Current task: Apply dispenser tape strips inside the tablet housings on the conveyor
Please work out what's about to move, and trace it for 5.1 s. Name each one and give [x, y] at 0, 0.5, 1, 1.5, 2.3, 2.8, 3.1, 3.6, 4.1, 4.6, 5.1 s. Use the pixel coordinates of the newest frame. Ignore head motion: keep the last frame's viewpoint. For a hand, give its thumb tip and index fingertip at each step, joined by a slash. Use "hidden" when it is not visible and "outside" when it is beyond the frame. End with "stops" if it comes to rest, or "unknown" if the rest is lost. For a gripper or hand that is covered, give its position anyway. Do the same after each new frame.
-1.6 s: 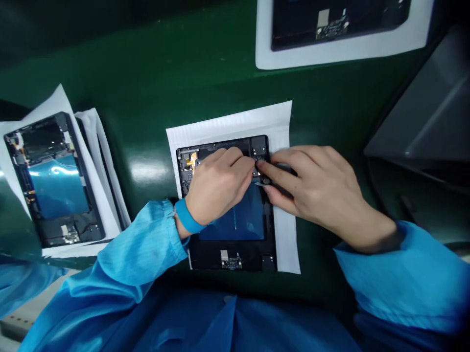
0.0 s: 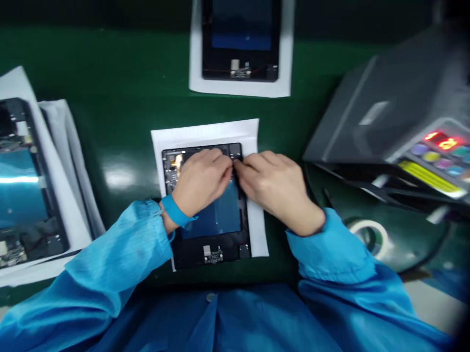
black tablet housing on white sheet: [241, 27] [241, 27] [241, 27] [241, 27] [241, 27] [241, 27] [152, 46] [200, 194] [206, 223] [206, 216] [209, 216]
small white tape strip: [437, 215] [437, 215] [320, 201] [178, 162] [174, 164] [176, 170] [176, 170] hidden hidden hidden hidden
small white tape strip: [380, 181] [380, 181] [380, 181] [380, 181] [380, 181] [380, 181] [380, 181] [380, 181] [380, 181] [341, 197] [236, 187]
left hand: [229, 167]/[225, 172] [228, 163]/[227, 167] [187, 199]/[181, 182] [189, 200]/[180, 171] [187, 207]/[179, 181] [177, 239]/[178, 218] [173, 238]/[175, 222] [158, 231]/[166, 210] [172, 216]/[165, 188] [173, 212]/[171, 188] [224, 200]/[220, 194]
right hand: [238, 169]/[235, 165] [414, 220]/[450, 209] [299, 210]/[297, 202] [182, 164]/[179, 155] [180, 170]/[177, 164] [177, 135]/[174, 121] [175, 107]/[178, 101] [222, 271]/[222, 268] [362, 209]/[388, 196] [339, 204]/[338, 191] [242, 187]/[240, 175]

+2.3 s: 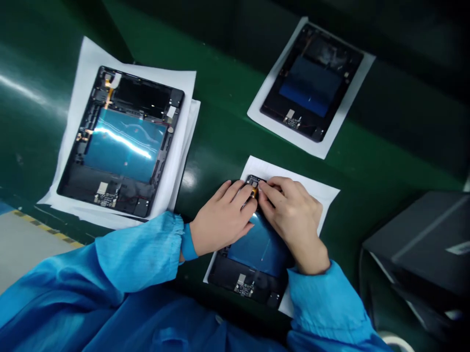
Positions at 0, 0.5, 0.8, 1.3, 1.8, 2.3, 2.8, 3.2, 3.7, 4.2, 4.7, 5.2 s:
black tablet housing on white sheet: [311, 83] [311, 83] [300, 84] [282, 219] [246, 231] [255, 239] [268, 244] stops
small white tape strip: [462, 304] [462, 304] [462, 304] [462, 304] [462, 304] [434, 308] [305, 233] [311, 238] [318, 240] [313, 242] [313, 244] [326, 237]
left hand: [250, 225]/[255, 200] [229, 249]/[236, 230] [226, 246]/[233, 233] [222, 233]/[235, 219] [242, 228]/[248, 201] [239, 224]/[252, 203] [297, 241]/[293, 232] [300, 223]/[291, 224] [316, 235]/[309, 229] [314, 236]/[307, 230] [305, 229]/[295, 224] [296, 236]/[295, 227]
right hand: [262, 191]/[260, 183] [280, 163]/[280, 149] [276, 135]/[279, 131] [294, 313]/[289, 308] [445, 330]/outside [422, 311]/[435, 301] [309, 236]/[314, 224] [314, 239]/[313, 224] [320, 238]/[312, 222] [311, 239]/[308, 223] [311, 243]/[308, 228] [320, 238]/[325, 226]

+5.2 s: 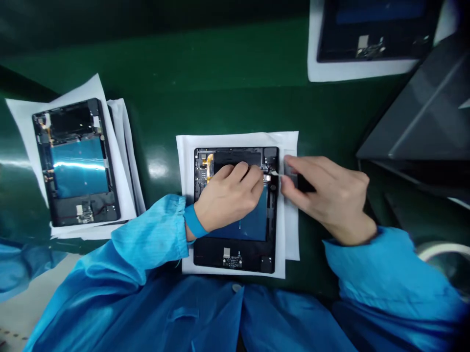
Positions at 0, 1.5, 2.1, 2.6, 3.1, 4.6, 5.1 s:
small white tape strip: [278, 175] [265, 174] [273, 169] [273, 169] [273, 169] [273, 169] hidden
small white tape strip: outside outside outside outside outside hidden [215, 157]
left hand: [256, 187]/[257, 178] [257, 187]/[257, 186] [272, 171]/[261, 173] [268, 166]/[260, 171] [266, 198]/[268, 201] [210, 208]/[210, 207] [210, 192]/[209, 168]
right hand: [282, 178]/[281, 164] [272, 182]/[271, 178] [283, 191]/[279, 174] [286, 189]/[278, 172] outside unknown

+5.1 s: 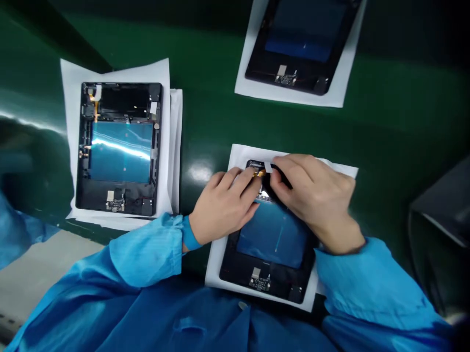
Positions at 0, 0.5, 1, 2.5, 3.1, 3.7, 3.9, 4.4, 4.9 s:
black tablet housing on white sheet: [305, 31] [305, 31] [305, 31] [288, 220] [266, 226] [277, 234] stops
small white tape strip: [269, 168] [275, 178] [271, 174] hidden hidden hidden hidden hidden hidden
small white tape strip: outside outside outside outside outside outside [360, 212] [333, 214] [329, 220]
left hand: [255, 203]/[259, 179] [255, 204]/[260, 179] [255, 205]/[256, 181] [241, 201]/[253, 190] [251, 181]/[261, 156] [312, 239]/[318, 226] [326, 217]/[308, 207] [330, 204]/[319, 205] [330, 203]/[317, 205]
right hand: [278, 171]/[274, 161] [275, 177]/[269, 164] [263, 179]/[260, 172] [334, 336]/[321, 321] [445, 315]/[467, 305] [462, 257]/outside [358, 216]/[357, 210] [328, 215]/[330, 198] [326, 221]/[329, 205]

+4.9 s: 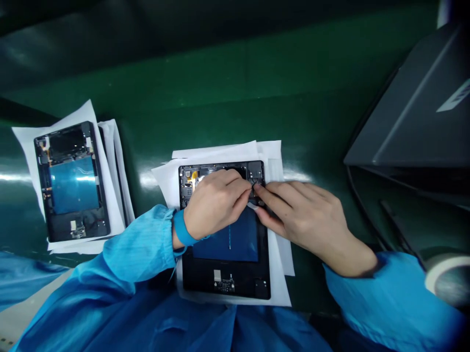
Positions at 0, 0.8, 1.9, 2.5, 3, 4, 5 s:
black tweezers: [397, 225] [397, 225] [397, 225] [397, 225] [397, 225] hidden outside
small white tape strip: [252, 205] [256, 183] [254, 183] [251, 185] [258, 187] stops
right hand: [257, 206]/[258, 190] [264, 186]/[260, 181] [263, 188]/[259, 184] [257, 197]/[259, 196] [264, 221]/[266, 189] [336, 231]/[342, 223] [370, 273]/[394, 254]

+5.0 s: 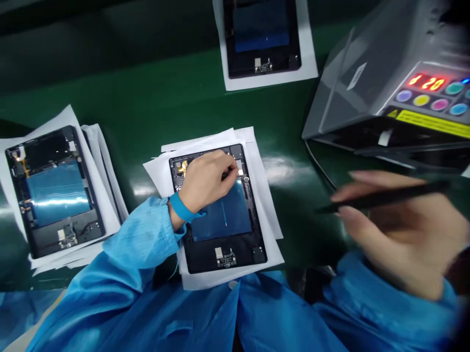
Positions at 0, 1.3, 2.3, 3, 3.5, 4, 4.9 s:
black tweezers: [386, 197] [278, 138] [275, 137] [273, 136] [274, 137] [325, 190] [302, 183]
left hand: [233, 170]/[233, 173] [236, 168]/[234, 175] [236, 168]/[235, 173] [236, 172]/[238, 167] [235, 175]/[240, 165] [234, 176]/[240, 163] [231, 182]/[243, 165]
right hand: [330, 209]/[339, 186] [254, 151]/[255, 153] [257, 148]/[267, 142] [254, 145]/[268, 142] [259, 144]/[272, 139] [305, 183]/[307, 177] [454, 170]/outside

